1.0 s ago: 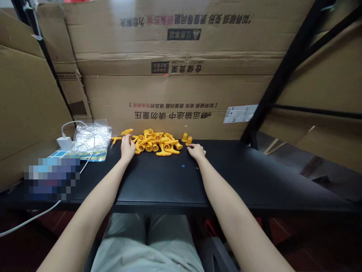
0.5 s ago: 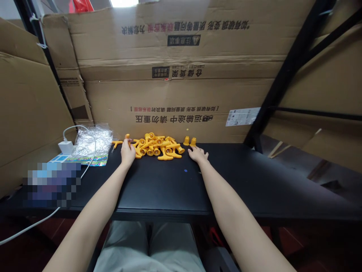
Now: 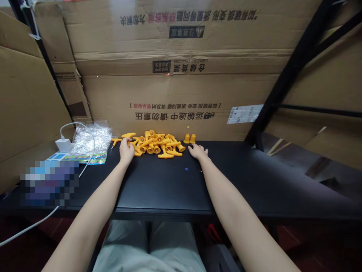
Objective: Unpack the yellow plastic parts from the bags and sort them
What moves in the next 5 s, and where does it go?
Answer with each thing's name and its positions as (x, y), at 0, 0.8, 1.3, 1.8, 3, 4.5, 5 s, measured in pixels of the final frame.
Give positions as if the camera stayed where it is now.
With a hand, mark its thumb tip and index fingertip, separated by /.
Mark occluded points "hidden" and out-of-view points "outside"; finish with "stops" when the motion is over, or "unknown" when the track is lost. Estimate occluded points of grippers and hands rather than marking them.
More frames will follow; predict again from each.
yellow T-handle corkscrew: (128, 136) (118, 136) (118, 139) hidden (116, 140) stops
yellow T-handle corkscrew: hidden hidden hidden (178, 149) (149, 146) stops
yellow plastic cap: hidden hidden hidden (183, 148) (161, 146) stops
left hand: (130, 144)/(132, 141) (120, 144)/(121, 138) (119, 147)/(120, 141) unknown
right hand: (189, 146)/(191, 144) (188, 149)/(189, 146) (188, 147)/(187, 145) (178, 149)/(180, 149) (156, 150)/(156, 145) (158, 151)/(157, 146) (159, 150)/(158, 147)

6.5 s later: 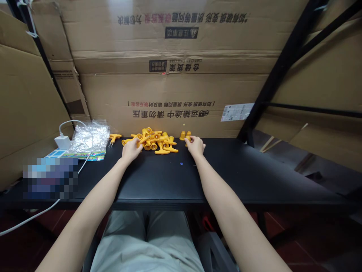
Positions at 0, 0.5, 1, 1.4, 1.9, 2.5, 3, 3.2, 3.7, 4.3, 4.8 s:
yellow T-handle corkscrew: (139, 142) (135, 138) (125, 133) (123, 135) (125, 134) (122, 133) (116, 134) (118, 135) (118, 137) stops
yellow plastic cap: (188, 139) (190, 141) (192, 138) (195, 136) (191, 134) stops
left hand: (141, 145)/(140, 143) (138, 144)/(139, 141) (130, 141)/(131, 134) (131, 141)/(129, 136) (131, 142)/(129, 137) (127, 143)/(126, 135) (120, 144)/(121, 136) (121, 146)/(123, 142) (122, 146)/(123, 142) (125, 140)/(125, 134) (133, 143)/(137, 137)
right hand: (185, 139)/(187, 139) (188, 144)/(188, 145) (187, 145)/(189, 142) (189, 141)/(193, 139) (187, 140)/(189, 138) (186, 145)/(186, 143) (185, 146)/(184, 144) (185, 146)/(184, 144) (185, 146)/(184, 144) (170, 146)/(168, 140) (169, 144)/(166, 140)

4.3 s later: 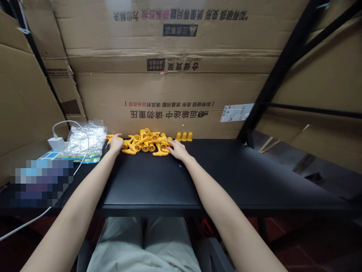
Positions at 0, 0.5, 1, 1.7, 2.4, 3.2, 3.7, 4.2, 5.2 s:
yellow T-handle corkscrew: (166, 144) (164, 144) (153, 137) (143, 152) (142, 147) (141, 148) (143, 147) (143, 149) (141, 146)
yellow plastic cap: (170, 140) (171, 140) (160, 123) (153, 143) (154, 146) (154, 145) (155, 146) (157, 146) (156, 143)
left hand: (122, 141)/(123, 135) (130, 145)/(134, 139) (143, 140)/(145, 137) (147, 146)/(146, 148) (143, 150)/(145, 142) (149, 150)/(145, 147) (144, 151)/(145, 146) (145, 151)/(146, 147) (141, 148)/(142, 144)
right hand: (168, 147)/(167, 141) (167, 146)/(164, 142) (158, 142)/(151, 137) (153, 147)/(148, 142) (151, 149)/(151, 145) (156, 145)/(153, 146) (155, 148)/(153, 147) (159, 146)/(155, 144) (156, 145)/(154, 143)

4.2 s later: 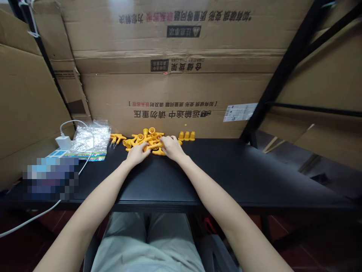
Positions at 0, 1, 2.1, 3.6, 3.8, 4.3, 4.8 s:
yellow T-handle corkscrew: (147, 147) (145, 145) (136, 139) (133, 137) (133, 137) (125, 134) (123, 133)
yellow plastic cap: (161, 144) (160, 142) (195, 142) (176, 135) stops
left hand: (149, 149)/(149, 145) (145, 147)/(146, 143) (137, 146)/(139, 143) (136, 146)/(139, 141) (136, 146)/(138, 140) (133, 142)/(131, 134) (131, 141)/(129, 135)
right hand: (162, 145)/(158, 143) (159, 143)/(157, 142) (192, 145)/(194, 144) (182, 145)/(177, 141) stops

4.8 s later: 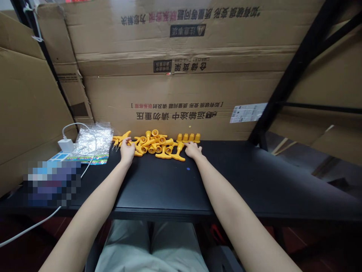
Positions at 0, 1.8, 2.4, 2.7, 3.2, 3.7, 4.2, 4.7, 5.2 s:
yellow T-handle corkscrew: (178, 156) (178, 157) (152, 138) (149, 143) (149, 146) (148, 148) (148, 148) (148, 149) (144, 148)
yellow plastic cap: (180, 146) (182, 147) (169, 139) (165, 142) (163, 144) (163, 145) (163, 145) (163, 146) (180, 140)
left hand: (133, 144)/(132, 138) (126, 140)/(129, 135) (151, 149)/(151, 137) (148, 148)/(149, 140) (149, 150)/(149, 142) (151, 152)/(150, 147) (150, 152)/(149, 147) (149, 152)/(149, 147) (147, 150)/(146, 146)
right hand: (188, 147)/(183, 144) (186, 150)/(178, 148) (169, 142)/(165, 138) (162, 147)/(159, 142) (161, 147)/(160, 145) (163, 146)/(159, 144) (163, 147)/(160, 146) (161, 150)/(159, 147) (179, 141)/(179, 138)

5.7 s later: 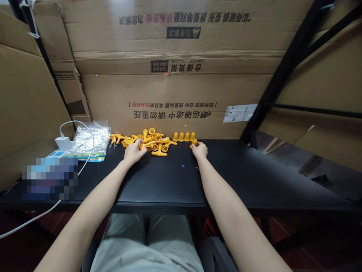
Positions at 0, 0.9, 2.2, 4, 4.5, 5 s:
yellow T-handle corkscrew: (141, 145) (141, 144) (132, 136) (124, 136) (126, 140) (126, 140)
yellow corkscrew with cap: (171, 143) (171, 143) (171, 143) (171, 143) (176, 144) (179, 136)
left hand: (145, 148)/(144, 144) (144, 147)/(143, 144) (134, 143)/(138, 137) (126, 137)/(128, 134) (136, 145)/(139, 141) (139, 144)/(143, 139)
right hand: (193, 145)/(194, 143) (193, 145)/(195, 142) (190, 147)/(189, 144) (173, 146)/(169, 144) (175, 146)/(175, 146) (180, 142)/(181, 139)

